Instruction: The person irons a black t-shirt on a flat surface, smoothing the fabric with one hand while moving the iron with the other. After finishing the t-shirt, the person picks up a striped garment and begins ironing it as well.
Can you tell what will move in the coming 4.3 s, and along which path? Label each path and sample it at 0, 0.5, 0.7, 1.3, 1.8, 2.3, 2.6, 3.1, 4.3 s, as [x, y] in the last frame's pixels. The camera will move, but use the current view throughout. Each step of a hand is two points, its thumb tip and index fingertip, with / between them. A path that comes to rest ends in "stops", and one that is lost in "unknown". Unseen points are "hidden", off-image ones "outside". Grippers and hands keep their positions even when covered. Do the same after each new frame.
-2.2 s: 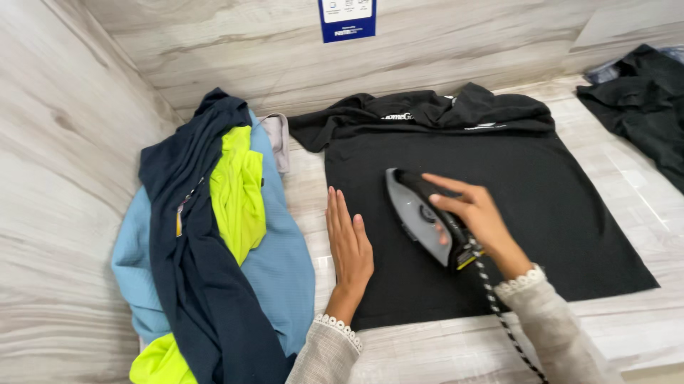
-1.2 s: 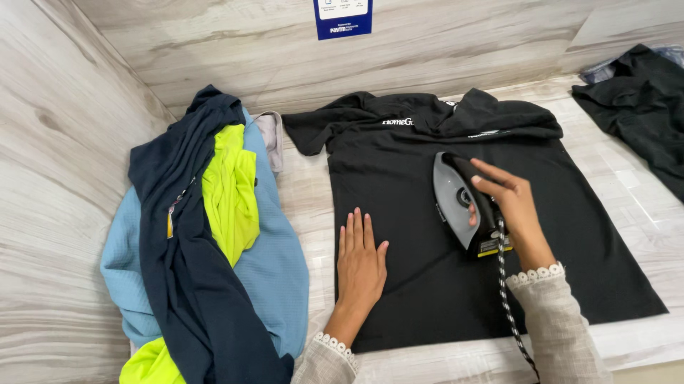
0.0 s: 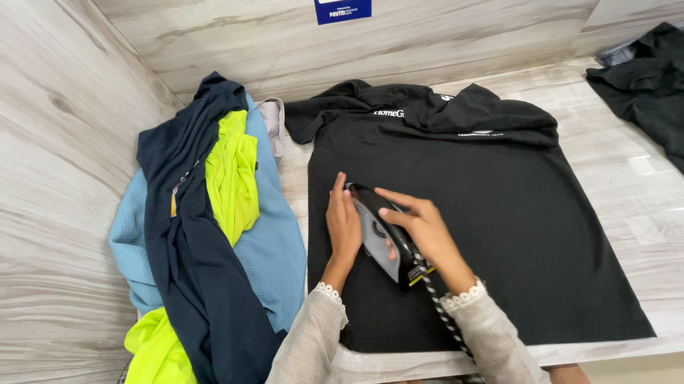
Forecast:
grey and black electric iron: [385, 235] [520, 207] [520, 209] [374, 216] [471, 188] [497, 265] [416, 298] [384, 202] [351, 279]
black t-shirt with white logos: [460, 219] [439, 222] [439, 222] [439, 222] [445, 240] [450, 250] [456, 238] stops
left hand: [351, 191]/[341, 173] [355, 199]/[344, 183] [354, 200]/[342, 183] [343, 202]/[329, 183] [389, 218]/[367, 195] [400, 282]/[376, 250] [361, 250]/[343, 225] [331, 240]/[323, 219] [277, 248]/[285, 225]
right hand: [389, 213]/[381, 189] [538, 186]/[537, 167] [541, 189]/[537, 170] [377, 191]/[370, 173] [483, 163]/[479, 144] [507, 249]/[502, 221] [424, 282]/[413, 250] [383, 182]/[375, 164] [357, 267]/[351, 240]

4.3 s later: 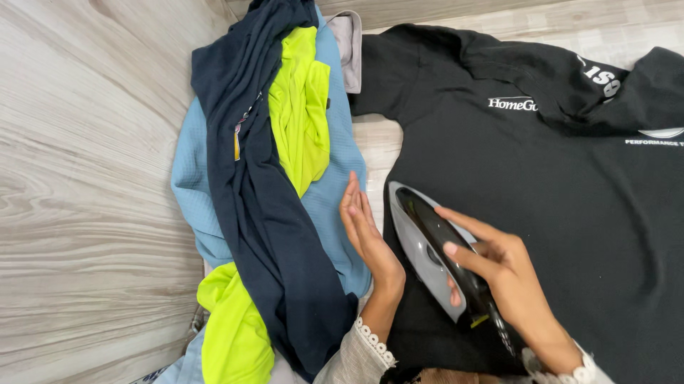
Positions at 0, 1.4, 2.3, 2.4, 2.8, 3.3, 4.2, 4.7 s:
grey and black electric iron: [435, 254] [463, 94] [542, 111] [552, 93] [572, 254] [621, 98] [665, 161] outside
left hand: [347, 207]/[354, 179] [413, 130]/[408, 109] [461, 144]/[457, 120] [463, 147]/[458, 124] [465, 150]/[462, 123] [467, 149]/[461, 120] [565, 147]/[561, 111] [558, 148]/[557, 111]
right hand: [446, 243]/[437, 207] [474, 59]/[467, 38] [567, 79]/[558, 56] [580, 59]/[571, 37] [606, 240]/[597, 203] [668, 57]/[660, 31] outside outside

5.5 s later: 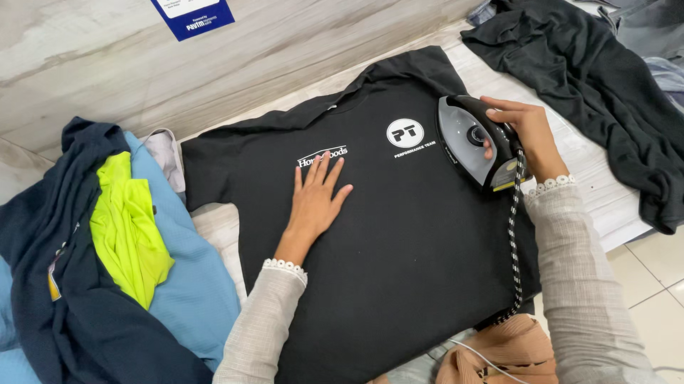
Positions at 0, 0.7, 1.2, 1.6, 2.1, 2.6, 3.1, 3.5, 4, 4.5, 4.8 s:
grey and black electric iron: [477, 142] [491, 250] [435, 218] [361, 131] [370, 103] [467, 133] [341, 154] [388, 192] [403, 141] [405, 179] [324, 216]
black t-shirt with white logos: [390, 224] [385, 266] [362, 236] [355, 221] [359, 227] [386, 237] [378, 253] [385, 257] [385, 257] [401, 249] [392, 268]
left hand: [350, 188]/[343, 160] [344, 226]/[331, 198] [328, 148]/[312, 125] [331, 161]/[312, 139] [335, 162]/[313, 140] [357, 175]/[333, 145] [327, 187]/[310, 164] [325, 188]/[308, 165] [314, 186]/[301, 164] [255, 181]/[235, 179] [249, 183]/[250, 177]
right hand: [493, 114]/[481, 100] [508, 230]/[494, 203] [446, 201]/[439, 175] [363, 106]/[357, 94] [374, 75]/[368, 63] [481, 105]/[477, 88] [342, 133]/[338, 117] [392, 167]/[377, 150] [411, 112]/[402, 100] [406, 163]/[400, 140] [324, 196]/[309, 179]

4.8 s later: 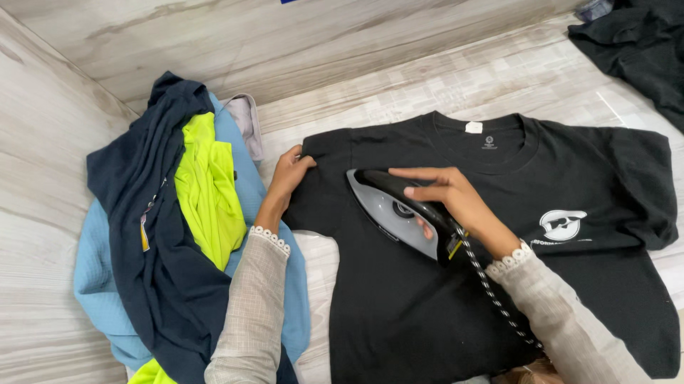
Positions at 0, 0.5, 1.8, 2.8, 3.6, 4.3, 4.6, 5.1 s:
grey and black electric iron: [404, 212] [411, 151] [353, 159] [389, 221] [445, 162] [363, 188] [399, 166] [418, 201]
black t-shirt with white logos: [465, 277] [456, 255] [448, 262] [447, 278] [472, 260] [417, 272] [440, 268] [440, 268]
left hand: [316, 163]/[316, 157] [288, 147]/[282, 133] [320, 205]/[304, 208] [327, 143]/[329, 139] [394, 177]/[393, 148] [325, 172]/[325, 148] unknown
right hand: [410, 191]/[393, 170] [421, 123]/[412, 108] [353, 128]/[341, 117] [389, 199]/[374, 180] [460, 132]/[448, 118] [365, 159]/[358, 141] [406, 137]/[396, 122] [426, 175]/[414, 154]

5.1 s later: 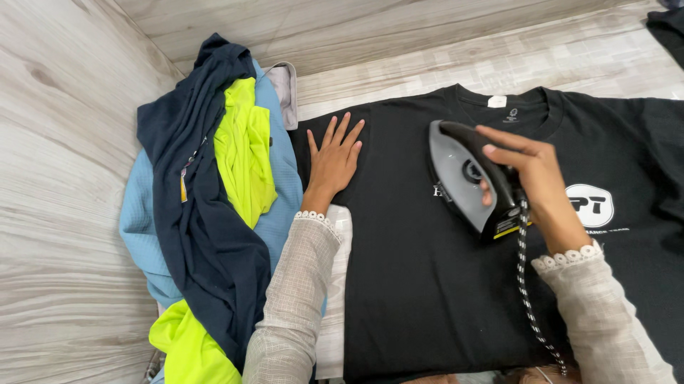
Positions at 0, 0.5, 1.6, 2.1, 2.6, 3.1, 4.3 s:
grey and black electric iron: [472, 178] [440, 243] [494, 138] [582, 184] [523, 123] [484, 158] [510, 110]
black t-shirt with white logos: [497, 251] [497, 251] [506, 233] [518, 238] [481, 239] [447, 240] [466, 224]
left hand: [359, 144]/[362, 122] [351, 137]/[355, 116] [432, 128]/[424, 102] [428, 132]/[421, 106] unknown
right hand: [486, 150]/[474, 129] [449, 229]/[418, 211] [512, 106]/[495, 93] [611, 157]/[583, 135] [545, 88]/[531, 72] [497, 127]/[480, 109] [528, 80]/[515, 64]

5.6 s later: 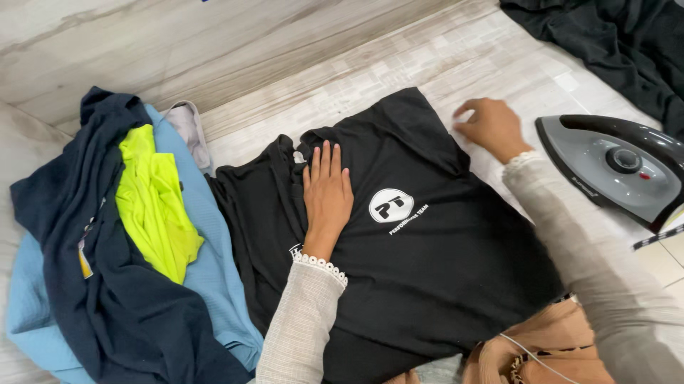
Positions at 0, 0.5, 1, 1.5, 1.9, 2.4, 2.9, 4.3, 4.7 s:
grey and black electric iron: [616, 169] [616, 169] [616, 169] [616, 169] [616, 169] [616, 169] [616, 169] [380, 117] [411, 95]
black t-shirt with white logos: [390, 251] [368, 252] [379, 244] [388, 240] [390, 237] [397, 225] [390, 219] [390, 230] [390, 230]
left hand: [346, 171]/[336, 147] [349, 174]/[345, 165] [341, 170]/[330, 147] [324, 152]/[306, 137] [332, 122]/[317, 125] [319, 104]/[315, 115] [325, 115]/[309, 101] [350, 109]/[330, 94] [382, 120]/[356, 97]
right hand: [458, 128]/[454, 117] [344, 198]/[344, 158] [524, 88]/[540, 59] [467, 137]/[476, 108] [436, 98]/[439, 78] [451, 96]/[457, 70] [450, 94]/[456, 65] [373, 103]/[360, 83] [410, 78]/[400, 59]

